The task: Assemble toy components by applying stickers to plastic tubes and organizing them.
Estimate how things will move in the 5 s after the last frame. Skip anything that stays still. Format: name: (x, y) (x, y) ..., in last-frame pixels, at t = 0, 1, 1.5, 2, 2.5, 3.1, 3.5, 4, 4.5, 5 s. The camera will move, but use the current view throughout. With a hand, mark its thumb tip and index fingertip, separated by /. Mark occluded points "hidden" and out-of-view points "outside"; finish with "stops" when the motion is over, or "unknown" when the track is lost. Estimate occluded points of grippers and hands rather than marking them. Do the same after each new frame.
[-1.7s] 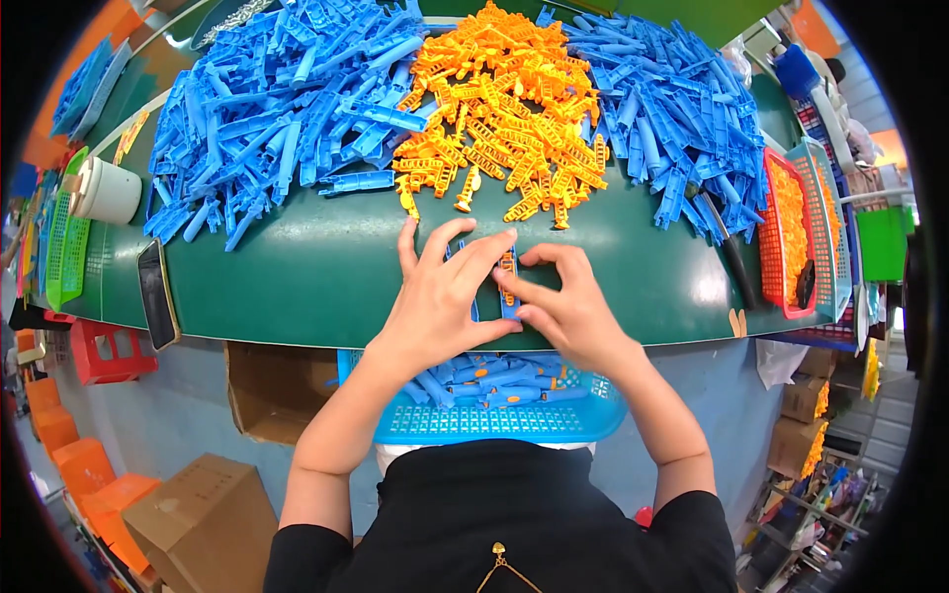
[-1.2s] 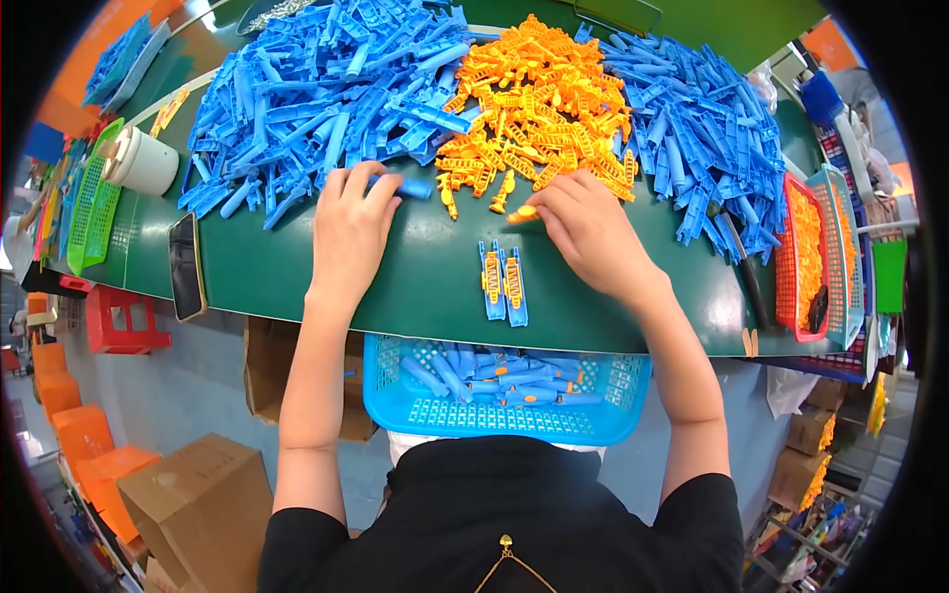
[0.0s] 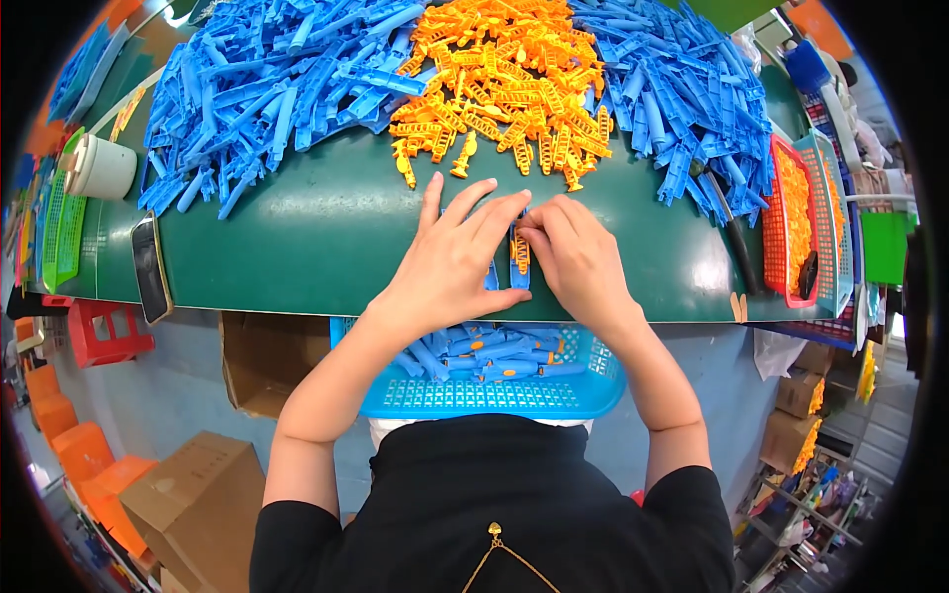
blue plastic half-tube: (519, 256) (498, 253) stops
orange ribbed plastic insert: (519, 249) (499, 250) stops
blue plastic half-tube: hidden hidden (299, 166) (317, 162) (399, 232) (395, 237) (424, 271) (445, 277) stops
orange ribbed plastic insert: hidden (509, 154) (508, 177) (499, 176) (417, 264) (391, 235) (434, 265) (454, 262) (475, 259) (475, 259)
blue plastic half-tube: hidden hidden hidden hidden (295, 225) (295, 225) (295, 222) (389, 244) (387, 252) (378, 251)
orange ribbed plastic insert: hidden hidden hidden hidden hidden hidden hidden (404, 164) (400, 192) (390, 229)
right hand: (529, 236)/(533, 227) (521, 162)/(524, 145) (513, 160)/(517, 151) (512, 156)/(515, 151) (440, 240)/(440, 231) (413, 204)/(411, 193) (449, 250)/(461, 230) (418, 190)/(418, 174) (406, 183)/(401, 174) (393, 214)/(393, 205)

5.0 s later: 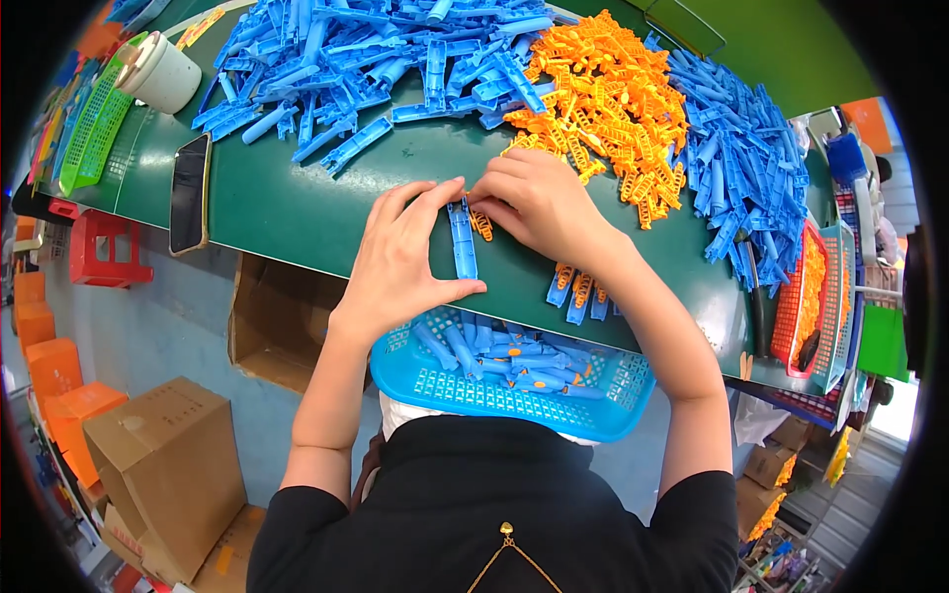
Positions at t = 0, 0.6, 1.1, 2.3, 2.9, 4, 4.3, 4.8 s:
blue plastic half-tube: (463, 240) (460, 244) (526, 274) (553, 278) stops
orange ribbed plastic insert: (480, 222) (458, 244) (526, 277) (554, 270) stops
blue plastic half-tube: (356, 145) (356, 145) (355, 140) (467, 229) (470, 236) (536, 266) stops
orange ribbed plastic insert: hidden hidden hidden (496, 216) (468, 235) (537, 259) stops
blue plastic half-tube: (426, 111) (426, 111) (426, 111) (426, 111) (426, 111) (455, 228) (464, 225) (453, 219)
orange ribbed plastic insert: hidden hidden hidden hidden hidden (492, 172) (477, 187) (474, 193)
left hand: (468, 285)/(459, 184) (470, 283)/(461, 185) (374, 176)/(364, 133) (465, 271)/(460, 177) (473, 271)/(462, 175) (467, 260)/(443, 195) (467, 268)/(455, 176) (461, 262)/(440, 170)
right hand: (481, 208)/(484, 200) (471, 223)/(473, 214) (540, 265)/(534, 256) (501, 198)/(504, 190) (471, 215)/(474, 204) (504, 180)/(497, 167) (489, 187)/(491, 168) (474, 177)/(474, 168)

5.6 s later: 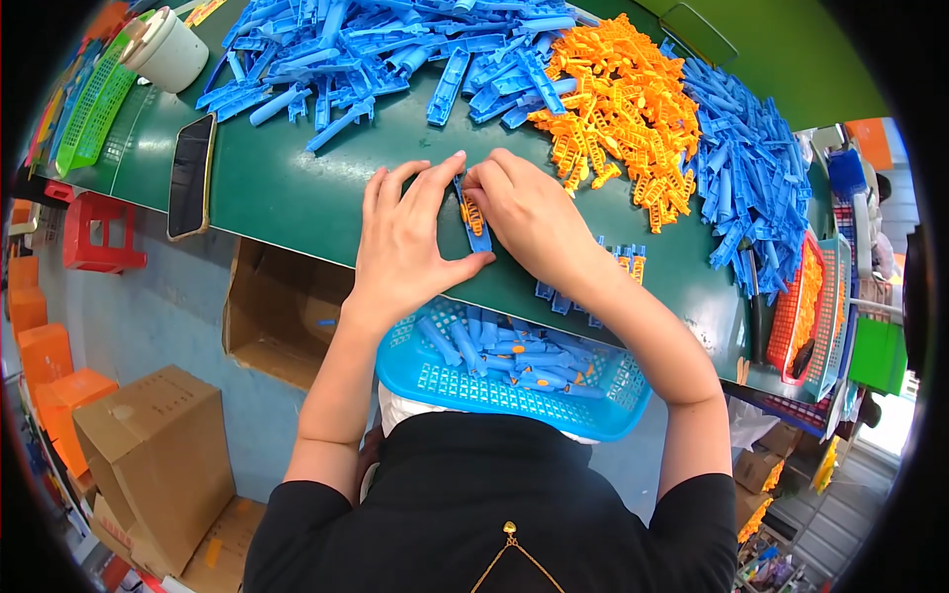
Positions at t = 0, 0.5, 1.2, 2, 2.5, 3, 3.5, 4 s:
blue plastic half-tube: (473, 218) (535, 264) stops
orange ribbed plastic insert: (472, 215) (534, 257) stops
blue plastic half-tube: (448, 86) (446, 85) (439, 122) (466, 211) (465, 218) (490, 256) stops
orange ribbed plastic insert: hidden hidden (545, 137) (500, 192) (463, 215) (490, 252) stops
blue plastic half-tube: hidden hidden hidden (428, 110) (428, 110) (425, 104) (469, 198) (462, 218)
left hand: (477, 255)/(463, 156) (450, 118)/(445, 83) (428, 145)/(427, 136) (475, 251)/(454, 152) (472, 250)/(454, 151) (422, 141)/(423, 116) (454, 253)/(458, 190) (455, 269)/(466, 182)
right hand: (475, 198)/(477, 186) (549, 226)/(549, 217) (551, 148)/(553, 136) (503, 178)/(505, 171) (465, 197)/(469, 184) (532, 226)/(522, 216) (568, 188)/(563, 169) (549, 168)/(547, 157)

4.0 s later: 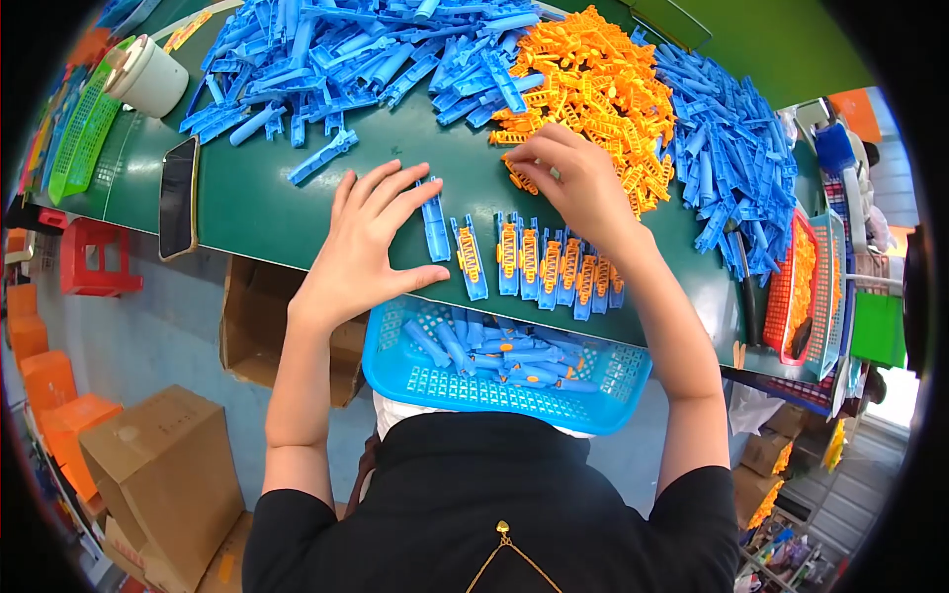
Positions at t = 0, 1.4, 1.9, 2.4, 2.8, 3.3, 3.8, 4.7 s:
blue plastic half-tube: (469, 258) (496, 270) (557, 262) stops
orange ribbed plastic insert: (469, 254) (497, 265) (558, 256) stops
blue plastic half-tube: (434, 221) (471, 259) (533, 268) stops
orange ribbed plastic insert: (522, 178) (469, 253) (534, 261) stops
blue plastic half-tube: (323, 156) (323, 156) (349, 169) (432, 194) (448, 204) (454, 201) (454, 206) (515, 250)
orange ribbed plastic insert: hidden (507, 137) (512, 136) (499, 156) (513, 166) (482, 186) (453, 204) (515, 244)
left hand: (435, 272)/(438, 185) (479, 289)/(479, 180) (320, 186)/(316, 173) (436, 228)/(412, 175) (455, 243)/(453, 153) (459, 244)/(451, 147) unknown
right hand: (521, 165)/(518, 154) (486, 234)/(487, 225) (539, 163)/(538, 154) (493, 163)/(507, 151) (514, 165)/(522, 152) (487, 169)/(490, 161) (458, 186)/(458, 176) (548, 143)/(550, 124)

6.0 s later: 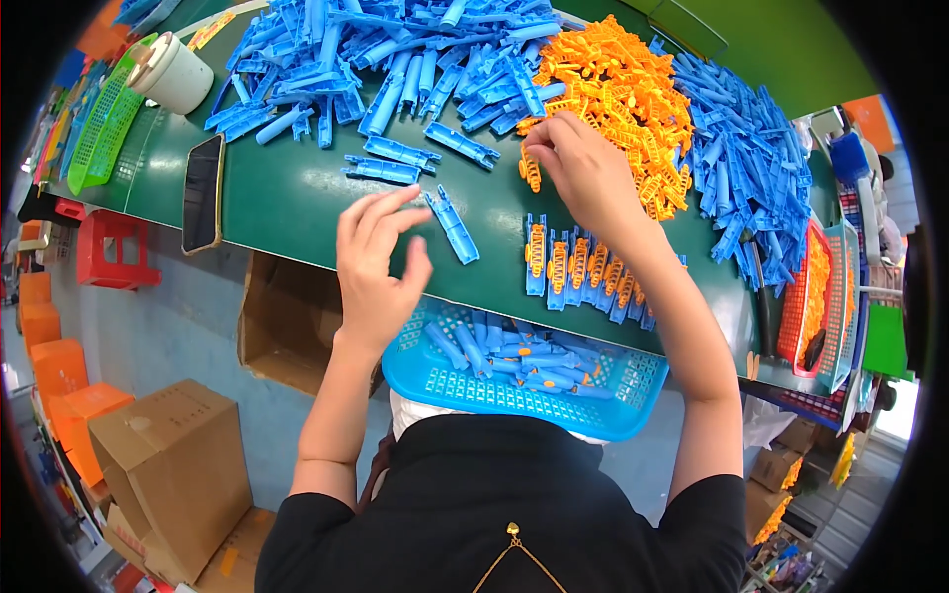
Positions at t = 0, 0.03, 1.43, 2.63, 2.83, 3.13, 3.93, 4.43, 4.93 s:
blue plastic half-tube: (452, 225) (454, 226) (510, 258) stops
orange ribbed plastic insert: (529, 168) (524, 175) (514, 251) stops
blue plastic half-tube: (461, 145) (461, 145) (477, 147) (467, 216) (465, 218) (472, 224) stops
orange ribbed plastic insert: hidden hidden (583, 165) (565, 190) (574, 189) (572, 191) (514, 191) (484, 221) (478, 222)
left hand: (423, 249)/(433, 212) (433, 254)/(433, 206) (463, 155)/(471, 147) (472, 255)/(479, 187) (472, 256)/(475, 182) (470, 267)/(477, 179) (480, 267)/(484, 168) (484, 263)/(477, 153) (483, 264)/(473, 142)
right hand: (533, 152)/(536, 147) (526, 161)/(529, 154) (581, 194)/(581, 185) (559, 182)/(577, 174) (567, 182)/(585, 174) (591, 182)/(590, 171) (527, 181)/(529, 173) (491, 197)/(497, 189) (486, 203)/(491, 198)

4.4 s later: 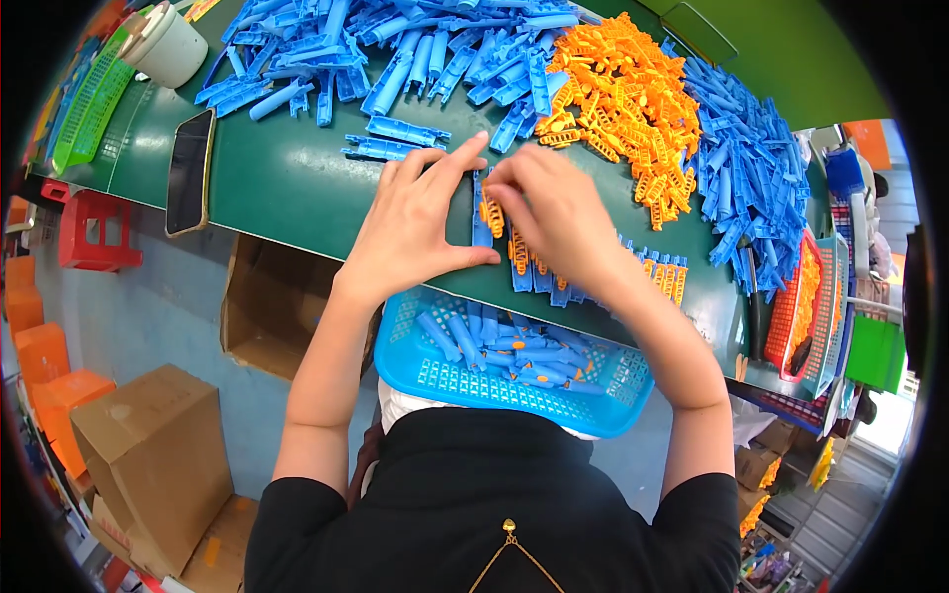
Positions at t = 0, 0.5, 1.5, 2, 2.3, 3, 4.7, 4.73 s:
blue plastic half-tube: (482, 212) (482, 214) (526, 240) stops
orange ribbed plastic insert: (491, 213) (479, 214) (533, 233) stops
blue plastic half-tube: (380, 150) (380, 150) (458, 198) (466, 217) (469, 214) (476, 218) stops
orange ribbed plastic insert: hidden hidden (537, 131) (519, 158) (506, 153) (507, 173) (473, 222) (475, 223)
left hand: (485, 257)/(487, 142) (485, 257)/(484, 130) (474, 250)/(473, 184) (480, 259)/(471, 159) (479, 258)/(468, 163) (481, 265)/(477, 167) (480, 261)/(471, 153) (481, 260)/(472, 153)
right hand: (498, 189)/(504, 181) (491, 195)/(496, 190) (556, 134)/(553, 125) (544, 168)/(536, 157) (529, 165)/(528, 155) (499, 165)/(503, 146) (477, 202)/(480, 189) (480, 202)/(481, 190)

